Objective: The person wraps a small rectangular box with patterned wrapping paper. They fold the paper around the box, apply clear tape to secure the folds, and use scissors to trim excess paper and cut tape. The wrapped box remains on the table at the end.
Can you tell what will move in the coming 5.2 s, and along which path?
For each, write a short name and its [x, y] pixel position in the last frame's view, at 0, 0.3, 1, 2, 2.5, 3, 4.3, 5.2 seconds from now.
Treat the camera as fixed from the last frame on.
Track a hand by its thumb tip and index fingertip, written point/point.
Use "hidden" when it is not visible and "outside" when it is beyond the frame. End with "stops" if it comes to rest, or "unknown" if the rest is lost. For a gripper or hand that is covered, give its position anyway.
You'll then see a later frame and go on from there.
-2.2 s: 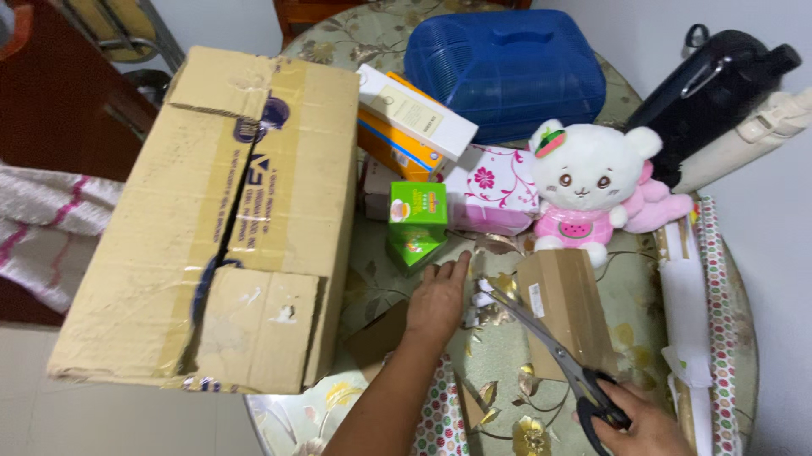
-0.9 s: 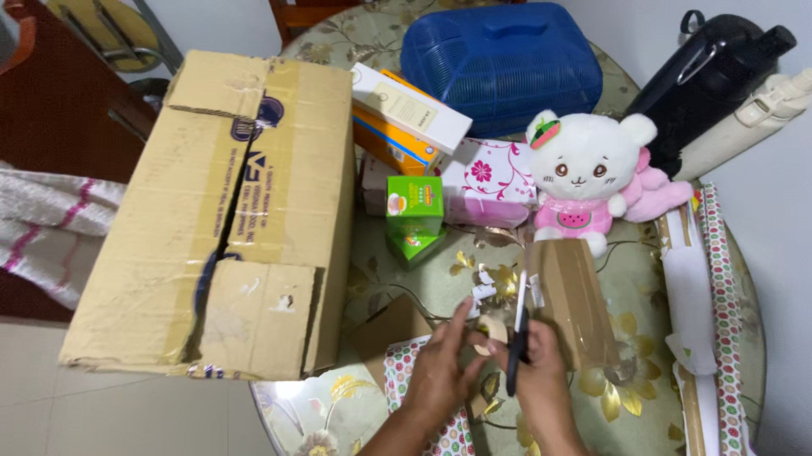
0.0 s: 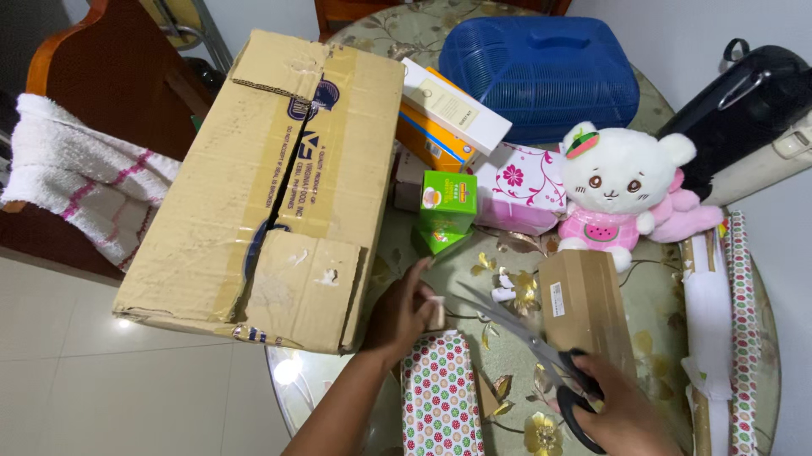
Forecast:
black-handled scissors: [543, 352] [525, 338] [521, 305] [542, 336] [525, 325] [522, 320] [542, 367] [540, 352]
small roll of tape: [434, 313] [448, 330] [481, 335] [424, 307] [424, 312] [426, 313] hidden [419, 301]
left hand: [433, 305]/[427, 260] [443, 313]/[422, 271] [467, 324]/[461, 269] [429, 302]/[418, 256] [431, 303]/[418, 257] [433, 305]/[417, 255] [421, 309]/[421, 259] [441, 342]/[400, 287]
right hand: [556, 397]/[582, 363] [499, 382]/[521, 350] [491, 336]/[494, 312] [552, 384]/[565, 346] [538, 375]/[538, 342] [534, 371]/[532, 339] [543, 426]/[563, 390] [463, 342]/[461, 340]

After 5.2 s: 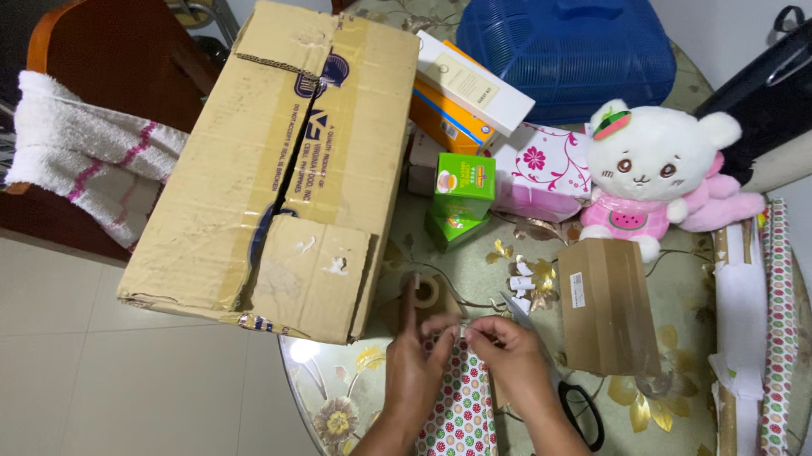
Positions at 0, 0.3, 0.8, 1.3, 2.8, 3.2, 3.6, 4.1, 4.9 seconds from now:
small box in patterned wrapping paper: [459, 402] [454, 389] [457, 388] [479, 395] [497, 386] [495, 385] [497, 384] [496, 386] [497, 396]
left hand: [447, 335]/[405, 278] [434, 370]/[391, 320] [445, 385]/[383, 327] [463, 417]/[412, 337] [484, 414]/[439, 320] [476, 409]/[429, 315] [478, 411]/[429, 312] [478, 412]/[426, 312] [483, 420]/[439, 348]
right hand: [469, 334]/[468, 332] [505, 346]/[504, 337] [474, 373]/[512, 322] [509, 395]/[563, 329] [501, 370]/[512, 294] [499, 363]/[555, 291] [522, 370]/[557, 315] [522, 366]/[556, 301] [545, 393]/[540, 352]

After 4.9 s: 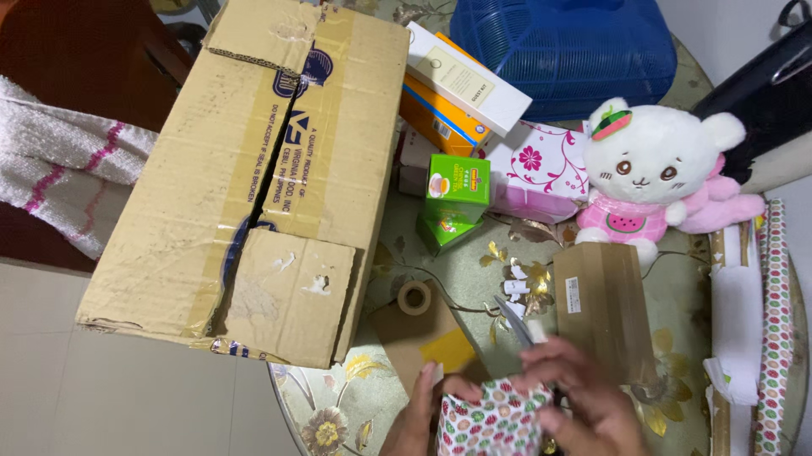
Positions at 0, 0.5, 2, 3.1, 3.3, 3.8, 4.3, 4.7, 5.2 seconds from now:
small box in patterned wrapping paper: [491, 421] [499, 412] [490, 440] [498, 418] [496, 417] [498, 417] [504, 413] [503, 410] [479, 408]
left hand: [475, 437]/[430, 364] [491, 449]/[463, 397] outside/[464, 388] [492, 451]/[477, 408] [491, 453]/[478, 407] [494, 453]/[485, 408] [493, 450]/[485, 413] [490, 446]/[480, 414] [451, 390]/[435, 341]
right hand: [540, 412]/[535, 369] [538, 375]/[544, 375] [480, 410]/[476, 381] [501, 425]/[509, 419] [505, 421]/[510, 418] [500, 425]/[511, 418] [501, 414]/[526, 338] [494, 418]/[530, 341] [558, 390]/[549, 345]

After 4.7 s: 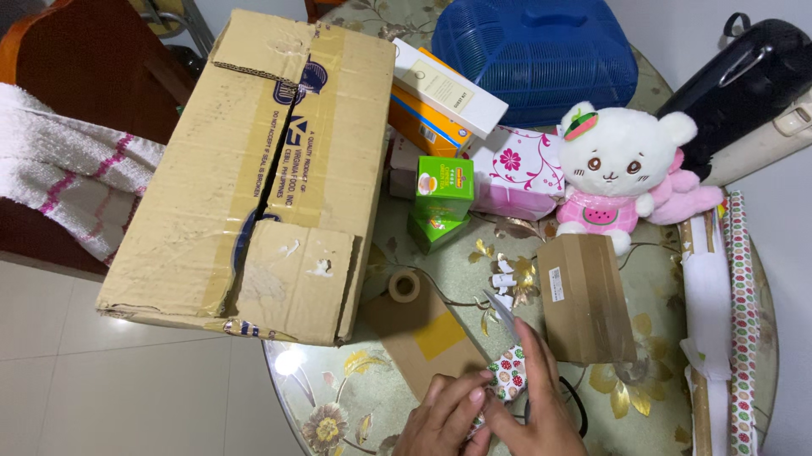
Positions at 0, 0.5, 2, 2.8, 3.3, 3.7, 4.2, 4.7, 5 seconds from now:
small box in patterned wrapping paper: [500, 388] [478, 388] [486, 400] [502, 419] [497, 426] [499, 426] [494, 432] [498, 435] [500, 436]
left hand: [489, 424]/[478, 386] [450, 372]/[433, 329] [475, 423]/[460, 363] [472, 393]/[474, 393] [469, 399]/[461, 365] [470, 398]/[474, 390] [466, 399]/[466, 396] [471, 386]/[471, 394] [485, 408]/[477, 388]
right hand: [492, 397]/[523, 323] [551, 368]/[541, 329] [513, 421]/[521, 372] [530, 392]/[519, 390] [526, 403]/[526, 354] [532, 401]/[518, 383] [526, 399]/[509, 395] [543, 398]/[522, 401] [544, 395]/[522, 397]

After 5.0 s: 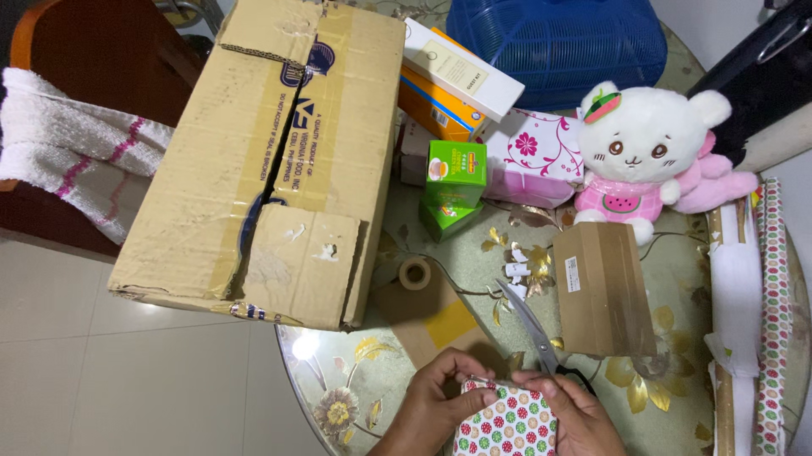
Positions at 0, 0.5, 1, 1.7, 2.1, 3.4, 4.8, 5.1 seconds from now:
small box in patterned wrapping paper: [505, 422] [480, 398] [456, 382] [463, 402] [480, 426] outside outside outside
left hand: [490, 393]/[482, 374] [459, 354]/[454, 329] [428, 326]/[424, 307] [442, 355]/[438, 339] [466, 379]/[464, 361] [418, 447]/[408, 419] outside [412, 455]/[394, 428]
right hand: [552, 383]/[529, 384] [496, 348]/[485, 339] [464, 330]/[460, 303] [471, 359]/[470, 329] [493, 387]/[496, 354] [485, 410]/[477, 387] [479, 451]/[466, 432] [469, 404]/[454, 370]

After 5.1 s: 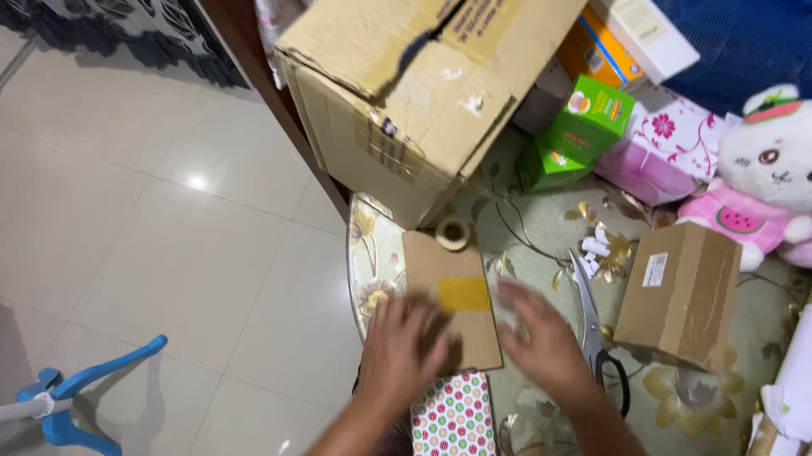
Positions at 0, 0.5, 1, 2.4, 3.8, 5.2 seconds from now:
black-handled scissors: [593, 336] [593, 336] [593, 336] [590, 344] [581, 370] [578, 354]
small roll of tape: [452, 233] [445, 242] [461, 272] [454, 309] [458, 320] [461, 326]
left hand: [442, 339]/[434, 310] [439, 266]/[445, 249] [455, 300]/[452, 286] [465, 289]/[467, 283] [472, 306]/[472, 295] [478, 298]/[476, 298]
right hand: [502, 330]/[498, 296] [482, 264]/[489, 231] [482, 281]/[479, 267] [586, 385]/[606, 378] [606, 439]/[608, 380] [615, 391]/[602, 350]

